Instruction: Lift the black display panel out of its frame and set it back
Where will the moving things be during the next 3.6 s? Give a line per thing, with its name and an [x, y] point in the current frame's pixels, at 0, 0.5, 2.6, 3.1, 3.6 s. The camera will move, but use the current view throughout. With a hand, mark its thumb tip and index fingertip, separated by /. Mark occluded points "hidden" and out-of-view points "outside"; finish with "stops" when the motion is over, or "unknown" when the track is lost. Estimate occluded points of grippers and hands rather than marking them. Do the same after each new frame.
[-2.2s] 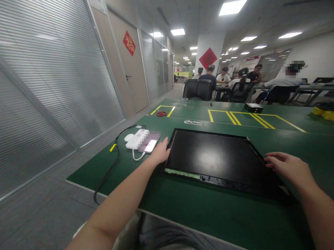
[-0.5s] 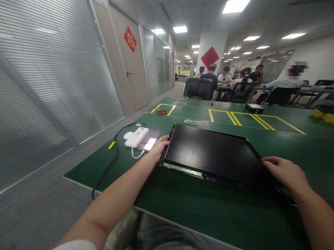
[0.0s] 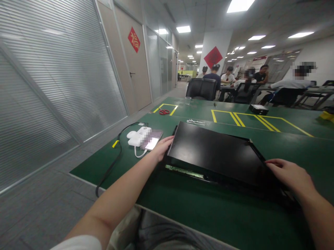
black display panel: [218, 151] [217, 153] [241, 149] [288, 144] [310, 152]
right hand: [268, 162]/[266, 165] [268, 162]/[266, 165] [300, 161]/[304, 157] [319, 162]/outside [319, 165]/outside

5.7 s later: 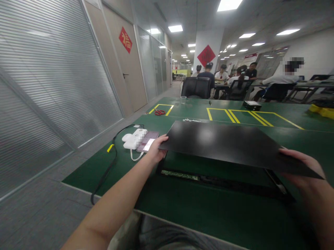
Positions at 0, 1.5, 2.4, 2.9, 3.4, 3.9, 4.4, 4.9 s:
black display panel: [228, 144] [212, 151] [214, 153] [214, 151] [213, 154] stops
left hand: [169, 139]/[171, 135] [171, 150]/[170, 142] [173, 152]/[173, 142] [175, 146]/[173, 139] [173, 150]/[170, 146] [172, 153]/[171, 149] [172, 153]/[170, 148] [165, 149]/[165, 148]
right hand: [273, 155]/[269, 146] [266, 153]/[265, 151] unknown

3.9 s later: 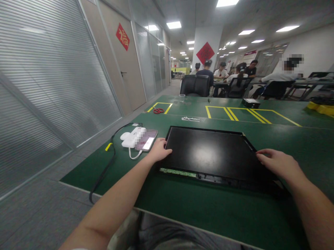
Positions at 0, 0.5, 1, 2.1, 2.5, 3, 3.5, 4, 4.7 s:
black display panel: [212, 153] [212, 154] [212, 154] [213, 150] [211, 149] [211, 149] [208, 151] [211, 150] [218, 143]
left hand: [171, 152]/[169, 147] [171, 151]/[169, 146] [164, 147]/[164, 146] [169, 142]/[167, 135] [170, 137]/[167, 135] [175, 138]/[172, 135] [174, 138]/[174, 140] [178, 145]/[175, 141] [173, 138]/[172, 128]
right hand: [257, 154]/[257, 156] [258, 154]/[257, 156] [265, 153]/[264, 155] [262, 153]/[262, 157] [262, 152]/[260, 157] [261, 153]/[259, 157] [261, 153]/[259, 157] [261, 154]/[259, 157] [263, 148]/[266, 148]

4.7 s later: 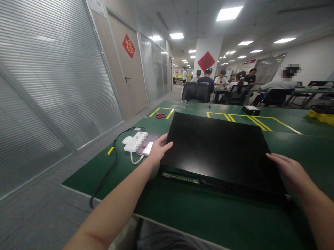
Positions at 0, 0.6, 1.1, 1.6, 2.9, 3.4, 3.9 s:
black display panel: [219, 149] [230, 148] [263, 149] [298, 149] hidden [246, 140] [219, 146]
left hand: [175, 143]/[174, 134] [172, 141]/[172, 140] [173, 150]/[173, 144] [174, 153]/[175, 147] [174, 154]/[175, 148] [167, 138]/[171, 139] [167, 141]/[170, 136]
right hand: [265, 155]/[268, 156] [281, 156]/[286, 154] unknown

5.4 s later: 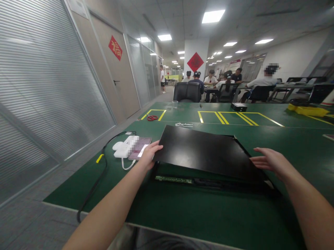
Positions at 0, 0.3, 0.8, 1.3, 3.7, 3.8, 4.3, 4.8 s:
black display panel: [204, 151] [204, 152] [204, 153] [204, 155] [206, 158] stops
left hand: [164, 148]/[165, 141] [165, 149]/[166, 143] [166, 151]/[167, 145] [168, 154]/[167, 146] [161, 154]/[161, 152] [160, 155]/[161, 153] [157, 154]/[161, 152] [160, 151]/[166, 147]

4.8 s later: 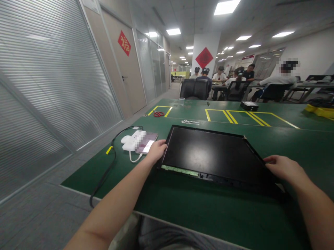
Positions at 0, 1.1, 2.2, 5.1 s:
black display panel: [213, 154] [212, 153] [212, 152] [290, 144]
left hand: [166, 147]/[172, 143] [170, 141]/[168, 138] [174, 144]/[174, 140] [174, 154]/[178, 150]
right hand: [267, 165]/[263, 163] [267, 165]/[263, 162] [266, 164]/[264, 162] [315, 158]/outside

